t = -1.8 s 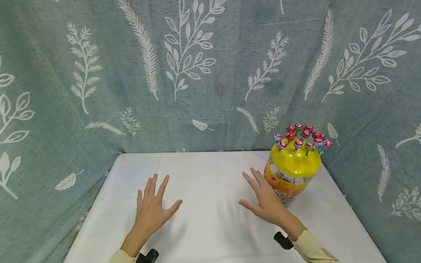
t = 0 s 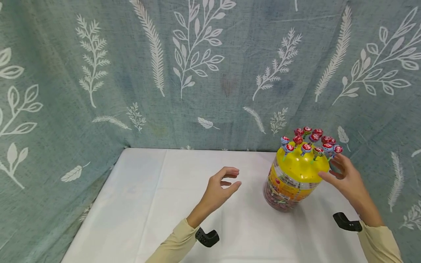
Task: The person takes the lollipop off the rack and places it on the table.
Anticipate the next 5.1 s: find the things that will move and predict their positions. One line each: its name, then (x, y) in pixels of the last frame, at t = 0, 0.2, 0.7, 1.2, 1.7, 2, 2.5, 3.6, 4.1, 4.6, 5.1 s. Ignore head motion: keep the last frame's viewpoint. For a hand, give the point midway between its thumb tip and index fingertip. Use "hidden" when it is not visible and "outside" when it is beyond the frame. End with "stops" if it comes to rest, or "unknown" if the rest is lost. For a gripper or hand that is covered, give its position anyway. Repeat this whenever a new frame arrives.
blue lollipop with green stick: (289, 149) (289, 149) (289, 149) (289, 149) (290, 148) (289, 147) (278, 139) (239, 149) (209, 152) (187, 154) (177, 156)
left hand: (232, 176) (238, 173) (251, 163) (270, 156) (280, 151) (279, 149) (269, 140) (232, 150) (203, 152) (182, 154) (172, 155)
right hand: (318, 161) (312, 159) (309, 161) stops

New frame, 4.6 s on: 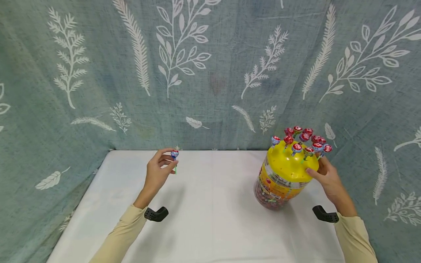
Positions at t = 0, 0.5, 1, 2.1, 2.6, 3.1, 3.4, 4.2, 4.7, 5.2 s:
blue lollipop with green stick: (174, 156) (164, 158) (155, 161) (152, 176) (155, 174) (153, 175) stops
left hand: (169, 155) (159, 157) (151, 161) (147, 175) (148, 174) (147, 171) (151, 166) (172, 155) (186, 150) (200, 147)

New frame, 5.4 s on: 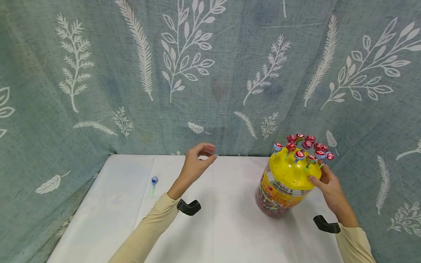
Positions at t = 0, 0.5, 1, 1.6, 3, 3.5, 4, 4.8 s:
blue lollipop with yellow stick: (278, 147) (278, 147) (278, 147) (278, 147) (271, 140) (257, 143) (247, 145) (225, 154)
left hand: (208, 152) (224, 150) (240, 148) (260, 147) (265, 141) (250, 143) (240, 145) (218, 154)

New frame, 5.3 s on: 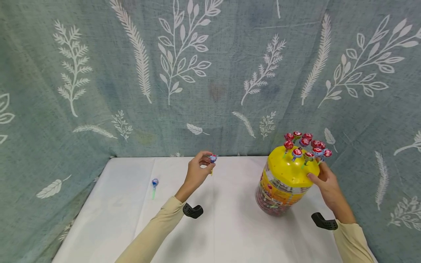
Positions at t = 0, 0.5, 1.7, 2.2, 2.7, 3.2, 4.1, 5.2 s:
blue lollipop with yellow stick: (213, 159) (199, 164) (176, 176) (173, 179) stops
left hand: (206, 159) (193, 163) (170, 175) (165, 178) (166, 179) (171, 174) (197, 162) (233, 148)

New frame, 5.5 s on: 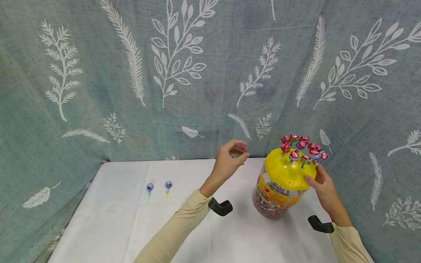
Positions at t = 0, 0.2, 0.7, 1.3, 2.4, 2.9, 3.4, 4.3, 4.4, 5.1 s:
red lollipop: (285, 148) (285, 148) (285, 148) (287, 149) (271, 138) (254, 141) (239, 146) (217, 157) (215, 160) (199, 169)
left hand: (240, 149) (248, 149) (266, 148) (277, 149) (262, 140) (245, 142) (231, 147) (210, 158) (208, 160) (192, 170)

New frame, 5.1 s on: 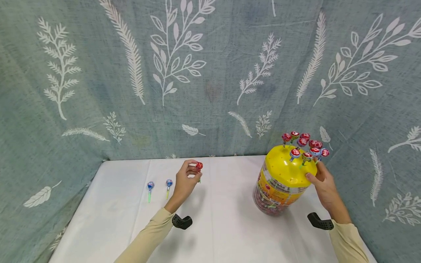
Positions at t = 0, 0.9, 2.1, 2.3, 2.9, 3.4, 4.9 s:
red lollipop: (199, 167) (185, 178) (183, 184) stops
left hand: (192, 168) (178, 179) (175, 185) (175, 184) (178, 181) (195, 175) (247, 160)

